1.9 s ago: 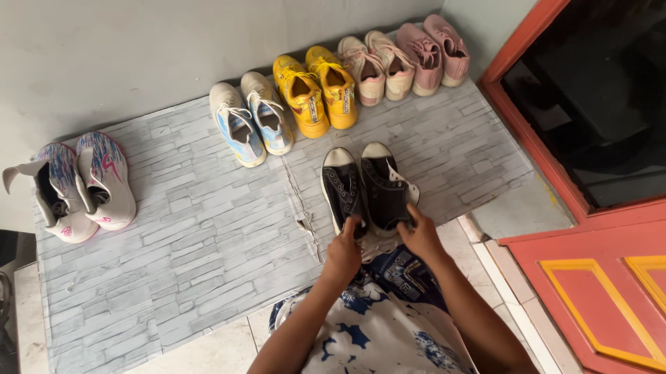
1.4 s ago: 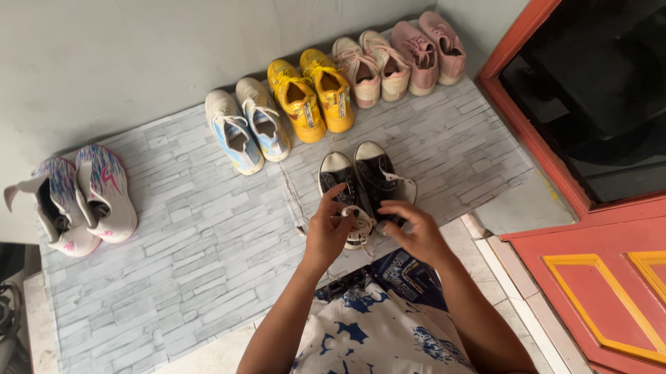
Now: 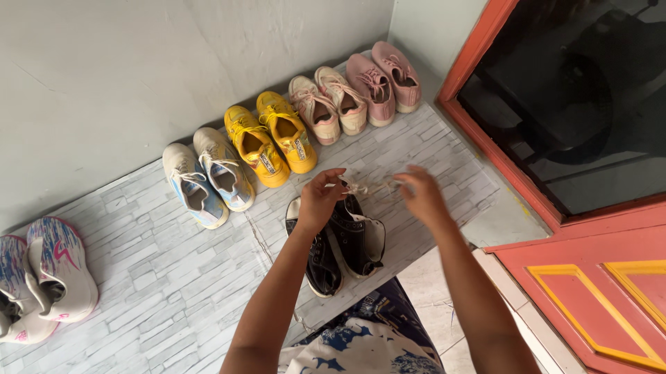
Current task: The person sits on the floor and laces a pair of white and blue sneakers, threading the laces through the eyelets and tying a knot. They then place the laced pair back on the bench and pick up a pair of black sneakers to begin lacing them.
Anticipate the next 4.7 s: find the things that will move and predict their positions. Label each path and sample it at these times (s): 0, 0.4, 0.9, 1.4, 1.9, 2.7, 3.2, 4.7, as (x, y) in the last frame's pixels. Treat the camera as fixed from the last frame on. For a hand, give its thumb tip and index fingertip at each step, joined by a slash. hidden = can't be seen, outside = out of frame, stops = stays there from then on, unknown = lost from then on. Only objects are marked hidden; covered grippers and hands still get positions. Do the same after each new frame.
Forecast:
black sneaker with white toe cap: (316, 255) (316, 255) (316, 255) (316, 255) (316, 255) (310, 272) (302, 302) (305, 296)
black sneaker with white toe cap: (356, 231) (356, 231) (356, 231) (356, 231) (356, 231) (344, 245) (342, 275) (346, 277)
white shoelace: (364, 188) (351, 177) (380, 190) (388, 180) (408, 167) (388, 205) (388, 205) (385, 213)
left hand: (341, 184)/(344, 171) (311, 171)/(309, 159) (362, 193)/(358, 173) (369, 189)/(371, 186) (313, 196)/(315, 197) (325, 235)/(329, 225) (327, 263)/(330, 245) (342, 255)/(343, 241)
right hand: (400, 189)/(395, 176) (375, 185)/(371, 181) (399, 164)/(391, 163) (409, 160)/(402, 150) (492, 130)/(487, 119) (357, 277)/(349, 239) (358, 267)/(359, 244) (372, 244)/(362, 235)

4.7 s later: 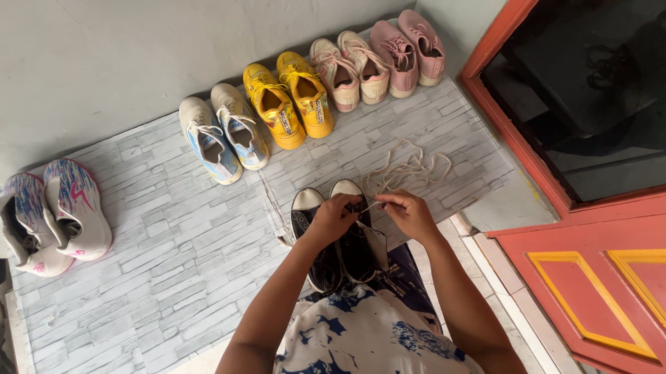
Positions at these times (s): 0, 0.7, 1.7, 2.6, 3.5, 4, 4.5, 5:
left hand: (356, 216)/(359, 202) (347, 205)/(348, 200) (349, 208)/(350, 206) (338, 212)/(333, 202) (329, 210)/(330, 197) (312, 196)/(308, 186) (284, 170)/(277, 164) (360, 204)/(361, 196)
right hand: (386, 207)/(377, 198) (376, 203)/(373, 197) (365, 205)/(359, 198) (361, 194)/(360, 190) (340, 210)/(341, 205) (351, 212)/(345, 201) (381, 193)/(378, 191) (371, 191)/(370, 194)

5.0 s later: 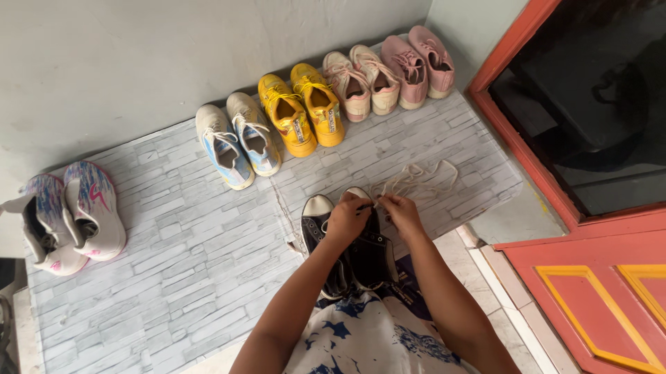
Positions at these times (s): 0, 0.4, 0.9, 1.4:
right hand: (380, 198)/(378, 201) (431, 168)/(430, 165) (431, 166)/(428, 161) (392, 193)/(389, 190)

